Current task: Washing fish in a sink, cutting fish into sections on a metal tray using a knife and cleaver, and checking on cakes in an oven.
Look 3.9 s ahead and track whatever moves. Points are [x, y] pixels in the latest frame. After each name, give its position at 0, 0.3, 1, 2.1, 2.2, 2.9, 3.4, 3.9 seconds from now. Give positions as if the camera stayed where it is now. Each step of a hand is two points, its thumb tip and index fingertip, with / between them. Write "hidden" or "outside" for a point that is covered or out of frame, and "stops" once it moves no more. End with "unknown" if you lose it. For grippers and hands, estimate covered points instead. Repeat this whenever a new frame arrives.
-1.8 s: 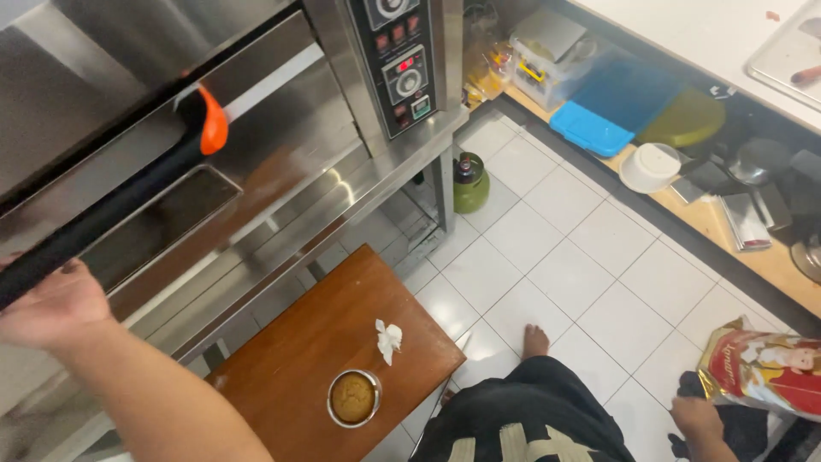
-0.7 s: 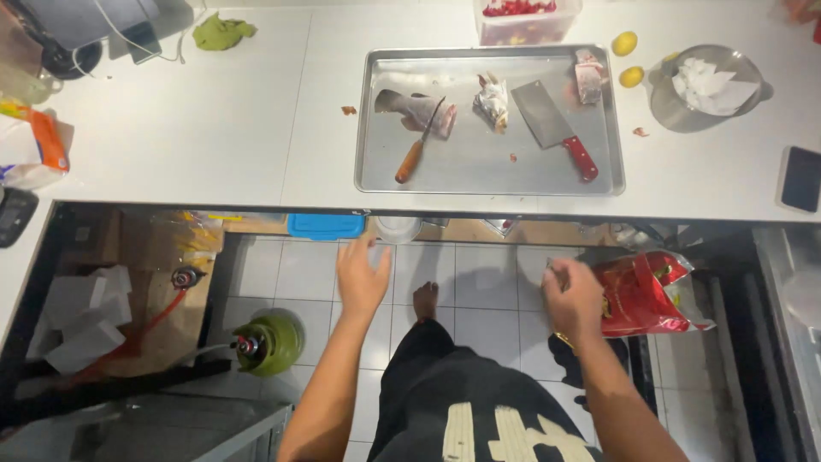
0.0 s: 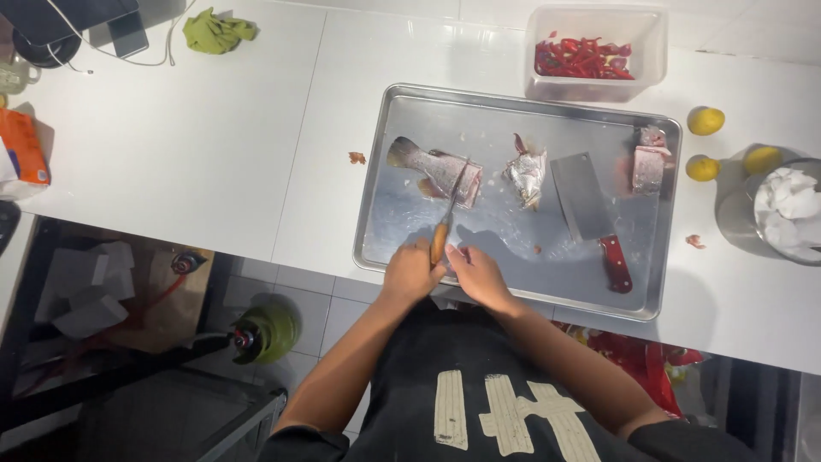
wooden-handled knife: [449, 214] [453, 210] [430, 204] [432, 199] [434, 198] [433, 200] [431, 197] [438, 201]
red-handled cleaver: [591, 216] [591, 216] [583, 212] [534, 166] [507, 166] [435, 203] [430, 201] [574, 203]
left hand: [443, 263]/[426, 257] [453, 256]/[440, 257] [408, 233]/[396, 241] [416, 222]/[405, 229] [416, 222]/[404, 229] [412, 221]/[401, 225] [411, 222]/[401, 227] [421, 233]/[410, 236]
right hand: [450, 248]/[456, 257] [451, 235]/[451, 254] [595, 254]/[605, 248] [529, 219]/[519, 215] [513, 221]/[506, 233] [462, 232]/[471, 221] [463, 236]/[471, 222] [571, 248]/[596, 235]

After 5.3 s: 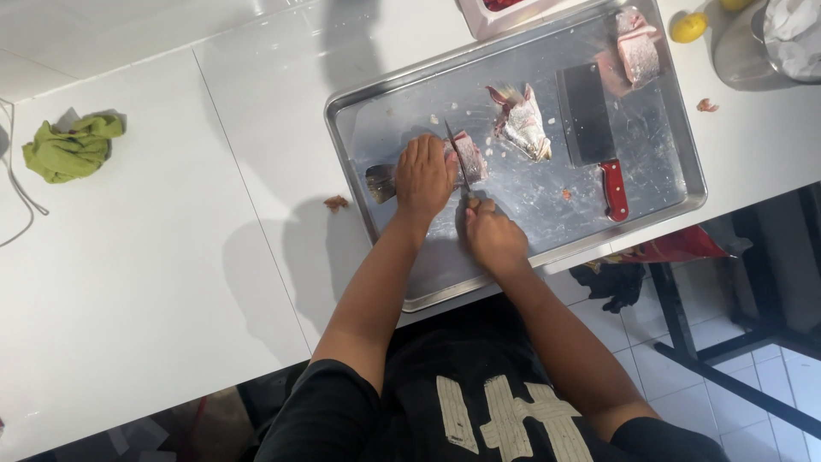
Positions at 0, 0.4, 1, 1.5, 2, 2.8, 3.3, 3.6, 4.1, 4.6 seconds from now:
wooden-handled knife: [464, 180] [469, 188] [465, 182] [463, 173] [464, 181] [464, 180] [468, 184] [485, 213] [485, 204] [466, 194]
fish body with tail: [430, 168] [431, 172] [432, 170] [431, 170] [432, 169] [429, 172] [435, 192] [429, 200] [427, 207] [447, 224]
left hand: [454, 156]/[440, 154] [454, 158]/[442, 156] [454, 160]/[441, 157] [450, 164]/[439, 157] [452, 163]/[433, 153] [461, 176]/[434, 162] [468, 210]/[444, 183] [457, 209]/[452, 186] [456, 204]/[453, 187] [477, 210]/[474, 213]
right hand: [468, 216]/[486, 223] [471, 216]/[491, 223] [470, 208]/[488, 212] [465, 196]/[480, 205] [468, 206]/[485, 213] [473, 205]/[487, 214] [479, 213]/[493, 217] [498, 240]/[511, 244] [504, 227]/[512, 229] [482, 214]/[494, 216]

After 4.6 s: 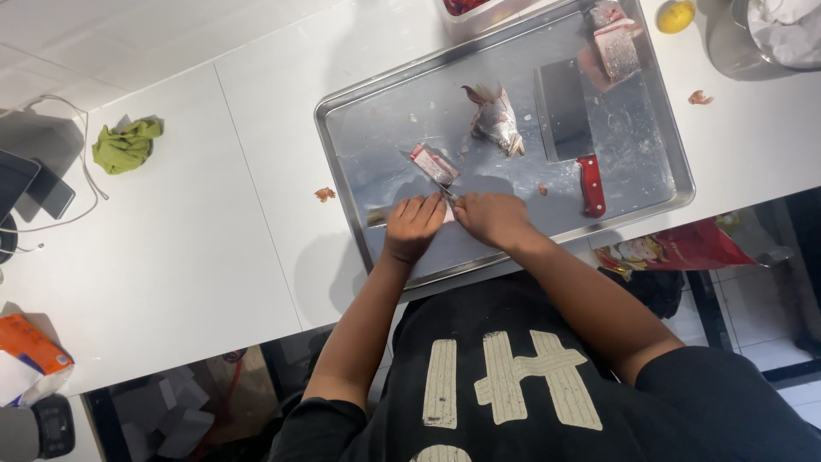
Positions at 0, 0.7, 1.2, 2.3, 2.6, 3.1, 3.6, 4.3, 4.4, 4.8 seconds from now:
wooden-handled knife: [443, 187] [419, 135] [561, 103] [438, 169] [433, 165] [430, 166] [435, 161] [544, 205] [547, 215] [567, 246]
fish body with tail: [413, 213] [409, 225] [392, 204] [420, 144] [420, 146] [410, 149] [417, 146] [433, 158] [433, 163] [444, 164]
pink fish steak: [435, 163] [421, 166] [526, 131] [636, 104] stops
left hand: [442, 201]/[441, 204] [423, 218]/[417, 211] [409, 193]/[390, 186] [413, 166]/[407, 140] [411, 165]/[407, 141] [379, 162]/[375, 145] [411, 170]/[401, 148] [421, 173]/[421, 164] [422, 183]/[424, 172] [431, 190]/[436, 181]
right hand: [455, 206]/[473, 209] [431, 186]/[445, 164] [520, 154]/[552, 138] [446, 195]/[468, 195] [441, 192]/[458, 198] [434, 192]/[452, 198] [444, 186]/[462, 194] [538, 229]/[547, 236] [539, 240]/[549, 245] [558, 269]/[567, 274]

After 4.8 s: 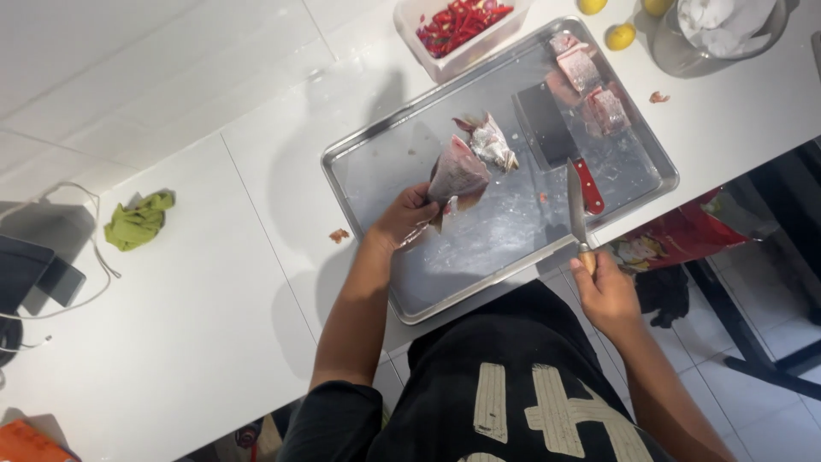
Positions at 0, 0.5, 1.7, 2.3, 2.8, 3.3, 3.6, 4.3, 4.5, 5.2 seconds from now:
wooden-handled knife: [581, 236] [660, 168] [530, 186] [439, 208] [442, 212] [445, 214] [444, 213] [445, 211] [438, 204] [433, 219]
fish body with tail: [453, 180] [497, 94] [419, 203] [418, 198] [419, 198] [420, 198] [417, 197] [417, 196] [412, 190] [409, 200]
left hand: [445, 206]/[448, 197] [482, 115]/[488, 106] [419, 215]/[406, 211] [413, 193]/[402, 188] [411, 187]/[391, 170] [413, 186]/[394, 168] [412, 185]/[392, 166] [408, 186]/[389, 167] [406, 183]/[386, 167] [425, 229]/[437, 245]
right hand: [579, 258]/[587, 264] [661, 191]/[665, 200] [539, 205]/[555, 209] [447, 230]/[468, 233] [452, 238]/[473, 240] [454, 238]/[478, 241] [452, 237]/[476, 242] [450, 233]/[476, 230] [445, 223]/[467, 220] [433, 241]/[440, 253]

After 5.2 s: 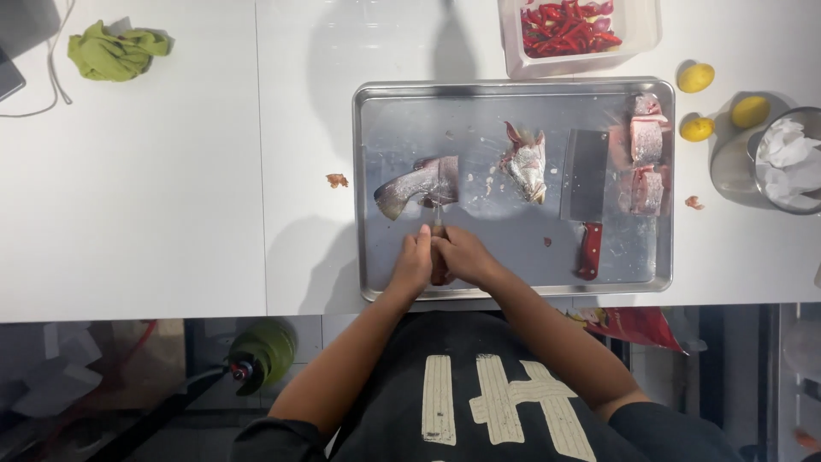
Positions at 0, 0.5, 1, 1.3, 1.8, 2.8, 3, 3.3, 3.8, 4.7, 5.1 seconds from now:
wooden-handled knife: [437, 216] [440, 210] [457, 227] [456, 229] [460, 227] [460, 225] [459, 227] [468, 226] [487, 226] [494, 210] [489, 211]
red-handled cleaver: [586, 195] [588, 191] [634, 187] [503, 172] [507, 164] [509, 167] [584, 157] [583, 185] [586, 194] stops
fish body with tail: [422, 185] [437, 178] [469, 194] [467, 195] [467, 195] [467, 195] [467, 195] [467, 195] [467, 195] [482, 181] [480, 180]
left hand: [425, 223]/[426, 240] [440, 235]/[431, 251] [453, 247]/[434, 258] [457, 247]/[441, 262] [449, 246]/[451, 251] [453, 247]/[445, 256] [451, 245]/[444, 253] [459, 256]/[444, 260] [461, 233]/[459, 227] [476, 192]/[483, 171] [478, 191]/[482, 171]
right hand: [428, 239]/[428, 251] [572, 252]/[606, 240] [603, 249]/[593, 245] [534, 224]/[545, 230] [538, 212]/[551, 230] [537, 210]/[556, 223] [582, 202]/[592, 204] [596, 228]/[616, 221] [477, 246]/[481, 255] [485, 228]/[493, 245] [484, 221]/[488, 242]

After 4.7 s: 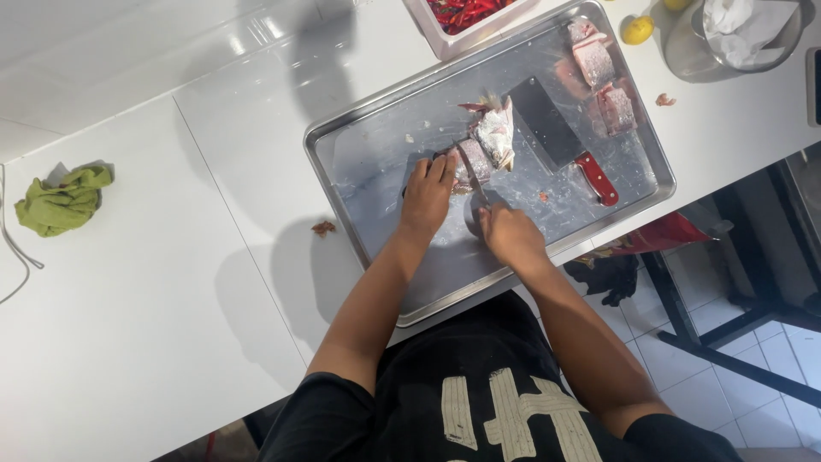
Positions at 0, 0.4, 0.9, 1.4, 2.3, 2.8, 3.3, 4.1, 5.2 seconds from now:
wooden-handled knife: [478, 190] [474, 192] [469, 170] [469, 170] [472, 166] [476, 180] [466, 170] [467, 176] [493, 196]
fish body with tail: [455, 167] [453, 168] [456, 162] [455, 158] [456, 160] [455, 160] [455, 155] [446, 155] [456, 222]
left hand: [454, 178]/[452, 157] [456, 177]/[451, 157] [455, 174]/[449, 159] [455, 175]/[452, 158] [451, 163]/[446, 149] [439, 167]/[436, 165] [436, 162]/[435, 166] [426, 169]/[420, 166] [469, 235]/[443, 249]
right hand: [478, 211]/[492, 222] [474, 204]/[486, 221] [469, 188]/[482, 203] [471, 193]/[486, 207] [477, 182]/[482, 203] [482, 196]/[491, 217] [474, 191]/[485, 202] [476, 193]/[482, 211] [483, 216]/[490, 178]

